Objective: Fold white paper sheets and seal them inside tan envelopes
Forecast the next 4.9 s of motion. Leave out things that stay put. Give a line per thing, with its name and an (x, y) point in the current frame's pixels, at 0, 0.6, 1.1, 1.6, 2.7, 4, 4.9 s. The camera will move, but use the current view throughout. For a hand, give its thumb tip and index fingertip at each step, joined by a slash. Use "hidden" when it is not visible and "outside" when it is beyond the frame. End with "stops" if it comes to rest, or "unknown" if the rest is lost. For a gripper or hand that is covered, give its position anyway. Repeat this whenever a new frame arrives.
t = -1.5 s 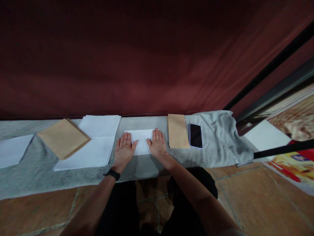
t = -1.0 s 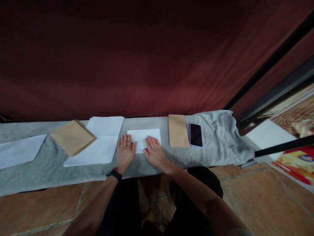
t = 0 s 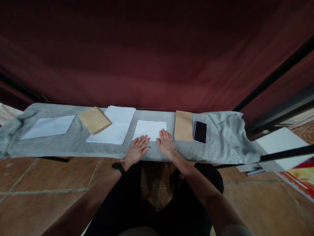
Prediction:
folded white paper sheet: (150, 130) (150, 130) (150, 130) (150, 130) (151, 131) (163, 122) (141, 103)
left hand: (148, 147)/(149, 138) (149, 148)/(150, 139) (148, 148)/(150, 139) (153, 140)/(154, 133) unknown
right hand: (158, 139)/(161, 131) (151, 145)/(153, 136) (156, 144)/(161, 135) (154, 147)/(156, 138) (154, 144)/(158, 136) (158, 131)/(154, 131) (160, 130)/(158, 128)

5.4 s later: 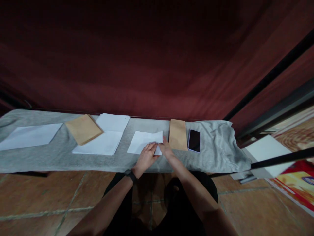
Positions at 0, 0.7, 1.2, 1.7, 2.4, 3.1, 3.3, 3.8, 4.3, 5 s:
left hand: (157, 154)/(159, 145) (146, 153)/(147, 143) (140, 153)/(138, 143) (137, 152)/(134, 143) (144, 141)/(144, 134) (135, 145)/(134, 137) (142, 154)/(144, 144) (138, 157)/(135, 146) (152, 160)/(153, 150) (139, 156)/(137, 146)
right hand: (157, 142)/(157, 137) (148, 150)/(148, 141) (150, 154)/(156, 144) (155, 156)/(160, 147) (149, 140)/(151, 134) unknown

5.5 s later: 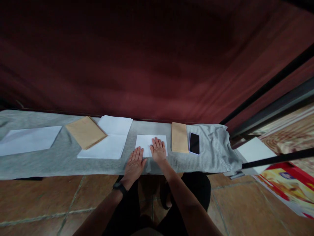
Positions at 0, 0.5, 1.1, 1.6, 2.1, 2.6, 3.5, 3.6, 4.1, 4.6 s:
left hand: (145, 160)/(142, 150) (152, 150)/(151, 143) (150, 145)/(149, 137) (150, 144)/(149, 136) (149, 143)/(143, 136) (148, 143)/(142, 136) (143, 152)/(139, 143) (146, 152)/(143, 144) (155, 160)/(156, 150) (156, 165)/(157, 156)
right hand: (151, 146)/(153, 140) (155, 146)/(158, 139) (153, 144)/(155, 138) (155, 142)/(158, 136) (158, 144)/(164, 138) (158, 152)/(166, 144) (161, 162)/(168, 154) (161, 162)/(168, 154) (160, 159)/(164, 152) (153, 149)/(153, 143)

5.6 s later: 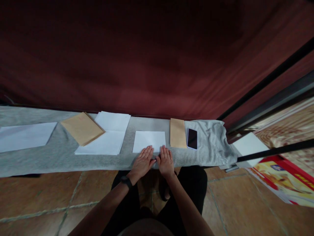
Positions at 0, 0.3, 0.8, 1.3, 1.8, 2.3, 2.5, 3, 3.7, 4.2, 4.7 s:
left hand: (154, 160)/(154, 149) (147, 159)/(144, 148) (157, 150)/(157, 141) (157, 142)/(156, 134) (147, 143)/(143, 135) (147, 144)/(143, 136) (147, 144)/(143, 135) (147, 144)/(143, 135) (147, 145)/(146, 137) (149, 147)/(147, 139) (144, 147)/(139, 138)
right hand: (158, 157)/(161, 148) (159, 158)/(163, 150) (159, 158)/(163, 149) (159, 158)/(163, 149) (161, 154)/(162, 147) (150, 141)/(152, 135) (153, 139)/(156, 133) (155, 139)/(161, 133) (153, 150)/(153, 141) (153, 149)/(156, 141) (156, 149)/(161, 141)

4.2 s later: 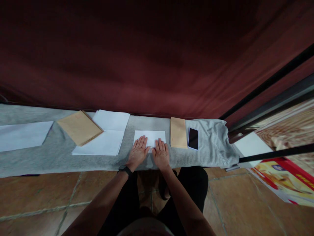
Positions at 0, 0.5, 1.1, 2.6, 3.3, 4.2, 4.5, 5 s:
left hand: (149, 148)/(147, 139) (144, 147)/(139, 138) (145, 153)/(147, 144) (147, 154)/(147, 145) (145, 149)/(140, 140) (149, 146)/(150, 139) (149, 145)/(150, 137) (142, 143)/(138, 135)
right hand: (153, 149)/(156, 141) (156, 149)/(161, 141) (154, 154)/(154, 145) (154, 153)/(155, 145) (157, 149)/(162, 142) (153, 147)/(153, 139) (152, 145)/(152, 137) (156, 143)/(162, 136)

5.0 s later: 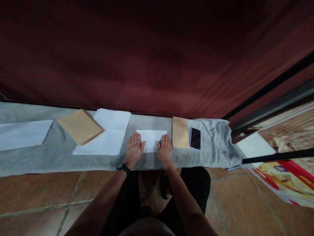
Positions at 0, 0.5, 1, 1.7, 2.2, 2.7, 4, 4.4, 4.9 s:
left hand: (144, 143)/(139, 134) (145, 141)/(142, 133) (151, 138)/(152, 131) (143, 143)/(138, 134) (149, 153)/(148, 144) (152, 152)/(152, 140) unknown
right hand: (158, 143)/(164, 136) (157, 144)/(162, 137) (154, 138)/(156, 132) (161, 143)/(165, 136) (166, 148)/(169, 143) (162, 145)/(161, 147) (163, 147)/(165, 145) (165, 150)/(167, 146) (155, 151)/(152, 145)

